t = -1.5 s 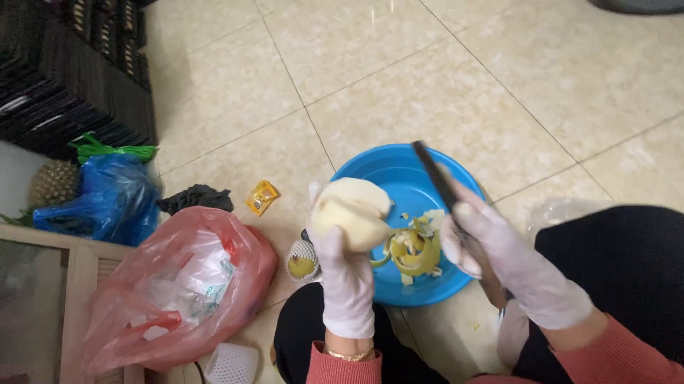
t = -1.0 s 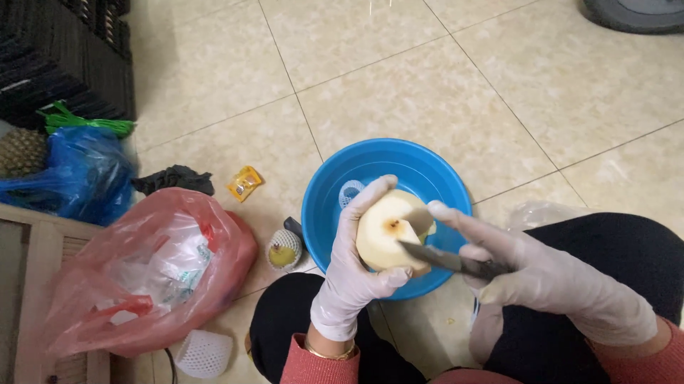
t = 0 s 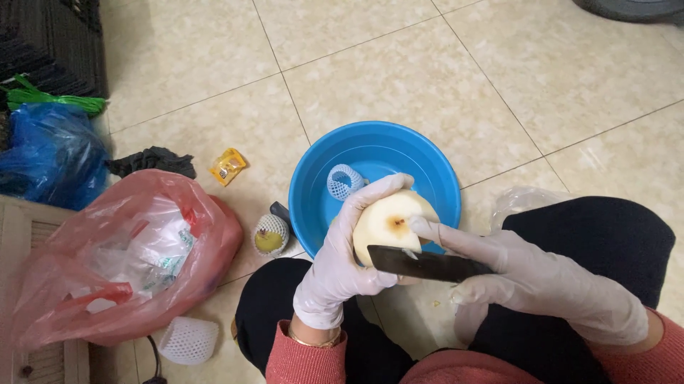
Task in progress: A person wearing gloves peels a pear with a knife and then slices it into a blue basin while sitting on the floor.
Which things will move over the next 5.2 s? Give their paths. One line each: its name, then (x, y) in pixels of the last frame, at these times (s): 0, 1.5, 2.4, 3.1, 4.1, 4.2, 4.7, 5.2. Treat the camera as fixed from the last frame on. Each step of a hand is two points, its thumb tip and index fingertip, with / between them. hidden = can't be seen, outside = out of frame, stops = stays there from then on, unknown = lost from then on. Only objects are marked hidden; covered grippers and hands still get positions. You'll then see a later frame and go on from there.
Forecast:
peeled pear: (394, 227) (352, 213) (354, 191) (353, 201) (357, 205) (358, 203) (366, 203) (372, 201)
knife with wooden handle: (465, 270) (460, 202) (392, 230) (399, 240) (394, 241) (398, 239) (404, 241) (413, 230)
pear slice: hidden hidden hidden hidden (382, 208) (386, 206) (391, 202) (398, 190)
left hand: (407, 281)/(397, 184) (346, 236)/(325, 164) (327, 203)/(324, 161) (352, 229)/(331, 160) (367, 239)/(330, 158) (381, 241)/(325, 159) (369, 227)/(335, 158) (357, 214)/(352, 161)
right hand: (464, 294)/(425, 234) (457, 204)/(446, 163) (387, 249)/(382, 177) (391, 258)/(385, 185) (393, 252)/(383, 193) (395, 247)/(382, 195) (396, 236)/(383, 194) (415, 220)/(387, 207)

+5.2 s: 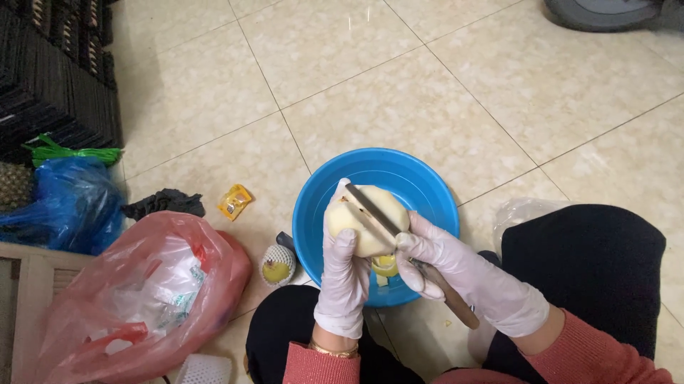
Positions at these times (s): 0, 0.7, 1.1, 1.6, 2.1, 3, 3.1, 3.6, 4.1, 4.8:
peeled pear: (366, 221) (345, 213) (322, 227) (298, 234) (261, 254) (202, 281) (204, 278) (174, 296) (167, 289) (187, 280)
knife with wooden handle: (406, 245) (661, 175) (581, 260) (579, 250) (600, 198) (442, 318) (442, 314) (438, 319) (433, 319) (432, 320)
pear slice: (389, 210) (627, 117) hidden hidden hidden hidden hidden hidden hidden hidden
left hand: (351, 233)/(346, 187) (324, 217)/(348, 185) (308, 224)/(307, 203) (276, 240)/(283, 216) (235, 277)/(246, 239) (180, 307)/(187, 256) (179, 310)/(188, 258) (143, 321)/(161, 268) (128, 307)/(153, 266) (163, 296)/(175, 258)
right hand: (406, 236)/(381, 226) outside/(641, 148) (580, 235)/(571, 250) (587, 225)/(579, 239) (589, 154)/(574, 177) (439, 312)/(407, 313) (438, 309)/(404, 314) (430, 317)/(404, 316) (426, 320)/(400, 318) (426, 318)/(397, 320)

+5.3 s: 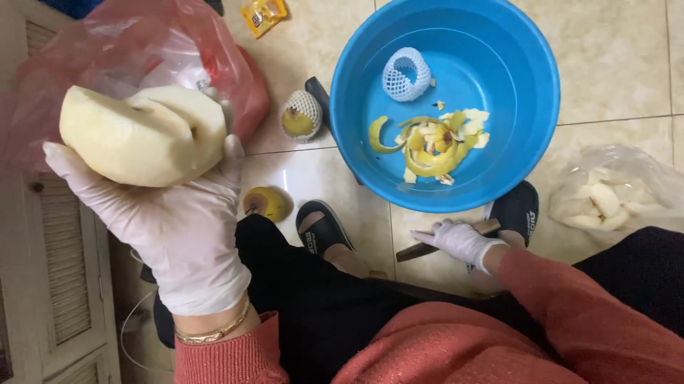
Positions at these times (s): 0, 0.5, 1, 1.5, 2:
peeled pear: (143, 135) (182, 133) (181, 124) (160, 120) (164, 119)
knife with wooden handle: (446, 240) (472, 165) (467, 237) (459, 246) (450, 242)
left hand: (58, 152)/(111, 88) (141, 157)/(175, 90) (140, 145)/(172, 88) (81, 124)/(133, 76) (78, 122)/(138, 83)
right hand: (446, 240)/(412, 229) (459, 173)/(443, 140) (463, 235)/(429, 222) (450, 245)/(417, 230) (443, 239)/(413, 227)

